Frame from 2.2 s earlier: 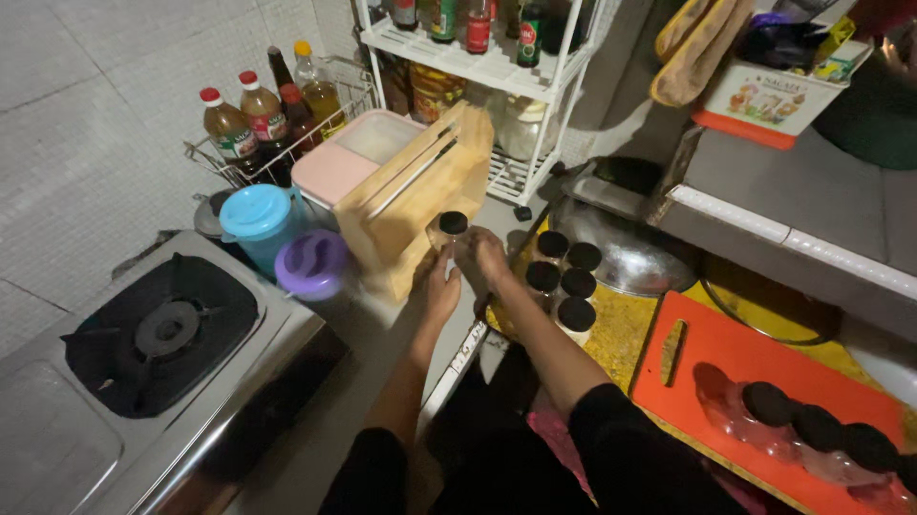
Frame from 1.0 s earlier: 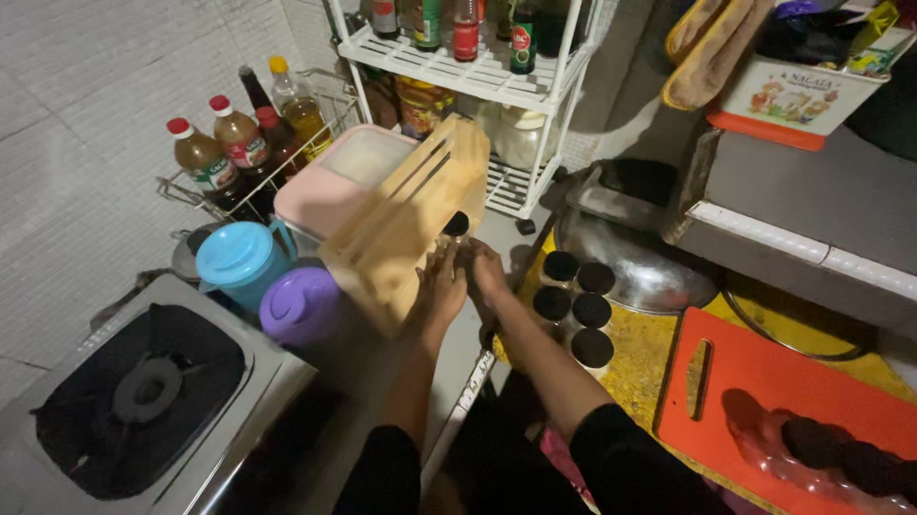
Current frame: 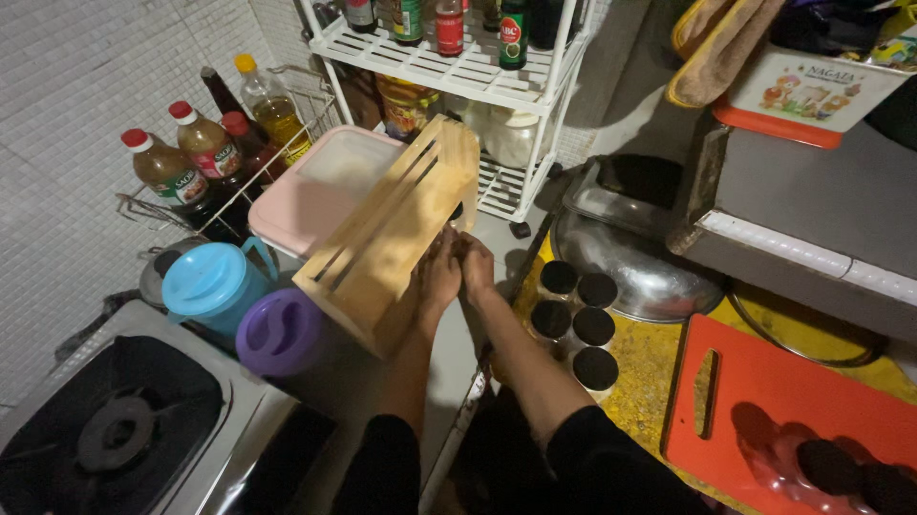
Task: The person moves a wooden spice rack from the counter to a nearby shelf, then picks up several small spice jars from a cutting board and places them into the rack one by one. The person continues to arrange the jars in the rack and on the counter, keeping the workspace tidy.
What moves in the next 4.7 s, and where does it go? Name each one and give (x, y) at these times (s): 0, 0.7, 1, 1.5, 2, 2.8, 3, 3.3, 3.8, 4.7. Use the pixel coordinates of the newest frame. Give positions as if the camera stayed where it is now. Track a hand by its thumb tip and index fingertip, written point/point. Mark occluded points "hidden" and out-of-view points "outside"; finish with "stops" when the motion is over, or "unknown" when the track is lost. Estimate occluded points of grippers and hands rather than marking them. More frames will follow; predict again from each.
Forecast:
left hand: (455, 258)/(447, 225) (454, 262)/(444, 232) (450, 288)/(439, 256) (469, 373)/(450, 333) (482, 508)/(461, 458) outside/(551, 503) outside/(581, 487) (654, 514)/(628, 461) outside/(706, 458) outside
right hand: (473, 242)/(460, 233) (471, 247)/(456, 236) (475, 250)/(462, 246) (486, 318)/(474, 300) (544, 451)/(534, 411) outside/(619, 463) (649, 500)/(643, 459) (695, 483)/(675, 430) (743, 469)/(737, 418) outside

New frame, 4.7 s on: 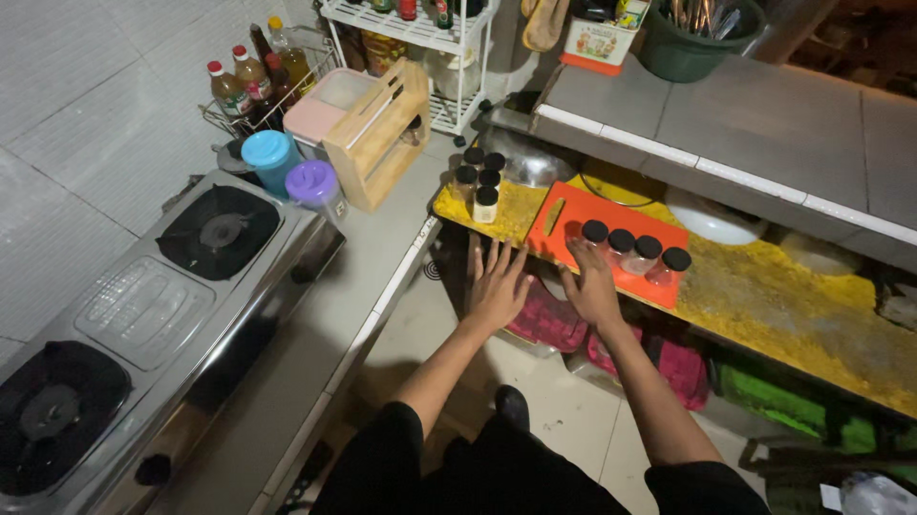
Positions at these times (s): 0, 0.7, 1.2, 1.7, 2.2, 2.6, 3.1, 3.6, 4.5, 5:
clear spice jar with black lid: (590, 239) (590, 239) (590, 239) (590, 239) (590, 239) (590, 239) (585, 249) (598, 228) (552, 210) (507, 221)
left hand: (531, 279)/(525, 244) (554, 296)/(552, 259) (581, 304)/(584, 268) (594, 302)/(597, 268) (596, 275)/(599, 242) (598, 255)/(594, 224) (593, 259)/(585, 231) (609, 242)/(592, 204) (571, 219)/(557, 205) (511, 233)/(496, 218)
right hand: (562, 268)/(569, 244) (584, 297)/(598, 270) (612, 320)/(628, 286) (623, 314)/(641, 285) (628, 274)/(640, 248) (614, 248)/(622, 215) (601, 252)/(604, 226) (619, 218)/(626, 198) (588, 223)/(583, 211) (536, 232)/(533, 214)

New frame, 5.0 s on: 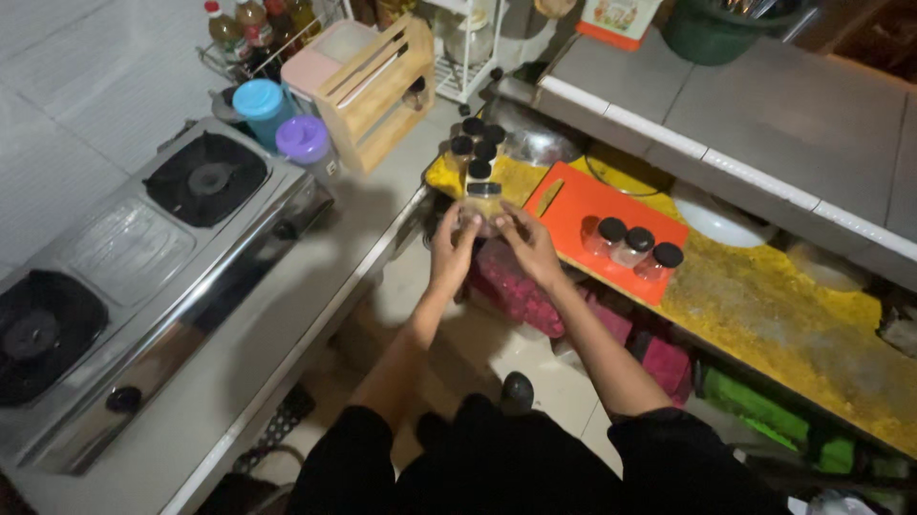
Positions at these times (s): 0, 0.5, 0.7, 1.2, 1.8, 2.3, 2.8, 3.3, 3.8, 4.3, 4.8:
clear spice jar with black lid: (483, 207) (450, 208) (435, 212) (419, 212) (414, 224) (397, 196) (409, 158) (403, 138) (397, 128) (392, 124) (390, 123)
left hand: (476, 221)/(465, 204) (439, 226)/(427, 215) (422, 226)/(415, 212) (404, 223)/(395, 206) (409, 242)/(395, 219) (394, 218)/(380, 192) (398, 174)/(392, 161) (393, 153)/(389, 142) (390, 149)/(386, 132) stops
right hand: (501, 222)/(503, 204) (467, 216)/(464, 201) (460, 210)/(445, 212) (422, 215)/(427, 193) (425, 229)/(426, 210) (409, 206)/(415, 190) (420, 167)/(424, 153) (417, 149)/(421, 138) (413, 137)/(414, 127) (406, 125)/(408, 120) (405, 122)/(408, 115)

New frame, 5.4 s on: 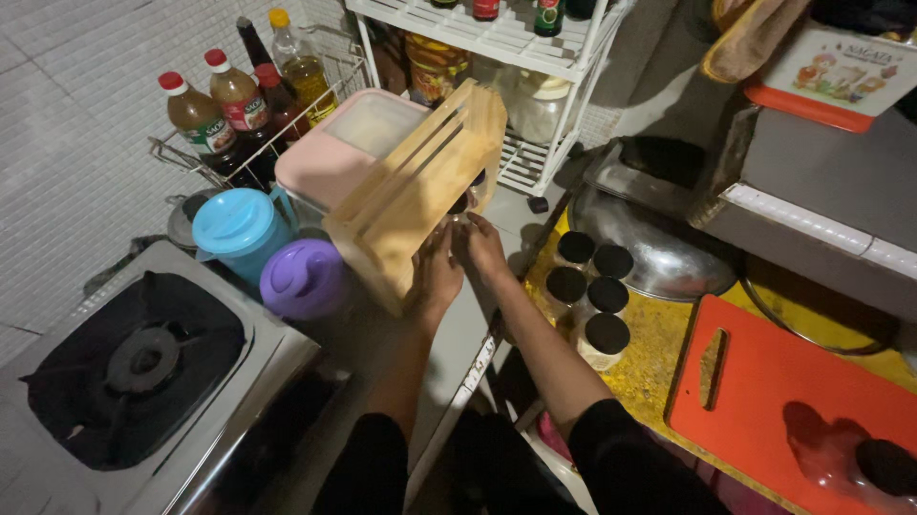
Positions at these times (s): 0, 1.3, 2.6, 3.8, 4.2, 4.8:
clear spice jar with black lid: (457, 215) (476, 213) stops
left hand: (456, 257)/(450, 222) (463, 274)/(457, 233) outside/(500, 489) outside outside outside
right hand: (469, 225)/(466, 216) (479, 241)/(471, 229) (564, 502)/(566, 436) outside outside outside

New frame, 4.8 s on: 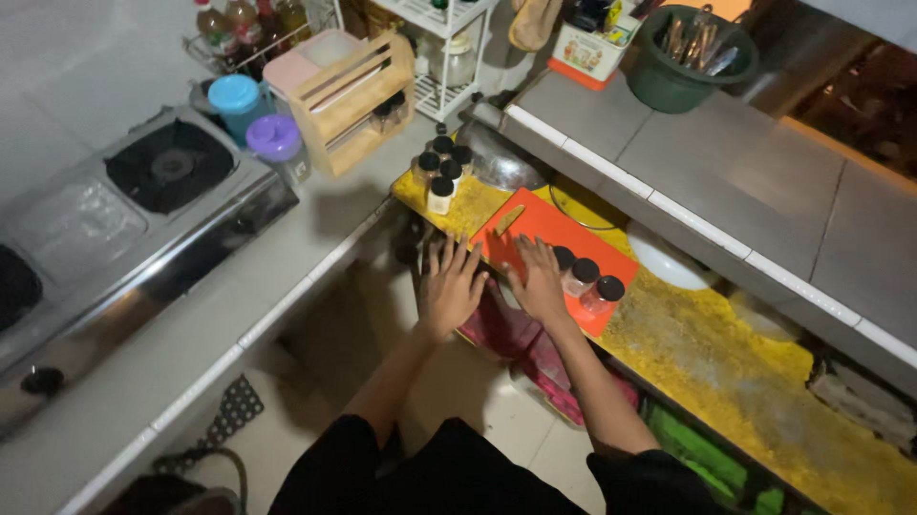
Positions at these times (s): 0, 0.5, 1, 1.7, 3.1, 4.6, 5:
clear spice jar with black lid: (560, 262) (560, 262) (560, 262) (560, 262) (547, 287) (536, 269) (530, 270)
left hand: (486, 275)/(478, 244) (486, 281)/(487, 247) (491, 296)/(501, 262) (507, 315)/(519, 284) (532, 288)/(544, 258) (531, 285)/(531, 240) (516, 284)/(516, 246)
right hand: (507, 267)/(519, 237) (510, 277)/(527, 250) (515, 296)/(539, 273) (525, 326)/(550, 300) (544, 289)/(565, 260) (542, 262)/(564, 248) (525, 277)/(548, 257)

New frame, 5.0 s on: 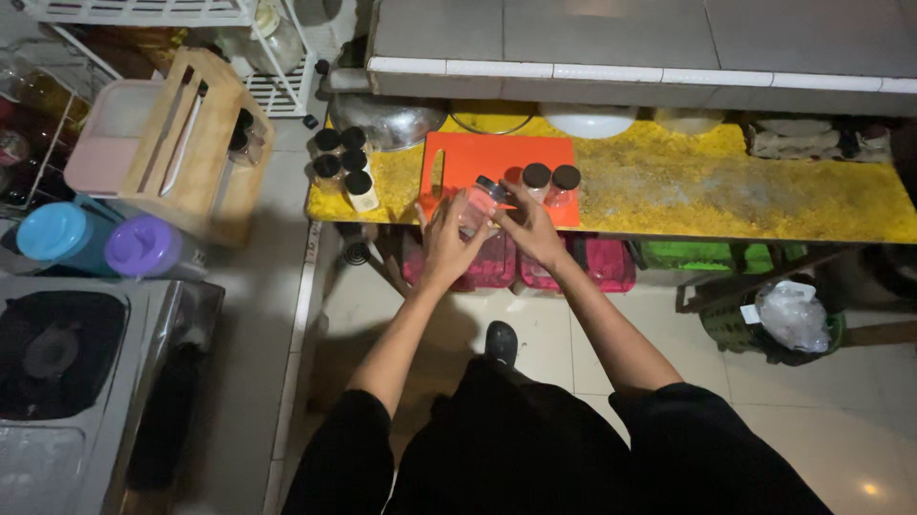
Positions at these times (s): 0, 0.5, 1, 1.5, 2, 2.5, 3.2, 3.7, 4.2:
clear spice jar with black lid: (483, 202) (469, 234) (456, 236) (446, 250) (414, 300) (365, 300) (327, 290) (327, 295) (300, 267)
left hand: (488, 226)/(465, 191) (481, 254)/(459, 222) (474, 254)/(443, 227) (455, 260)/(433, 249) (416, 313)/(399, 303) (367, 318)/(346, 309) (330, 311)/(307, 301) (329, 317)/(309, 305) (302, 292)/(285, 279)
right hand: (494, 215)/(500, 182) (490, 235)/(491, 213) (473, 237)/(473, 209) (463, 241)/(453, 217) (426, 292)/(417, 285) (382, 290)/(370, 277) (352, 283)/(345, 270) (353, 290)/(344, 274) (326, 265)/(315, 247)

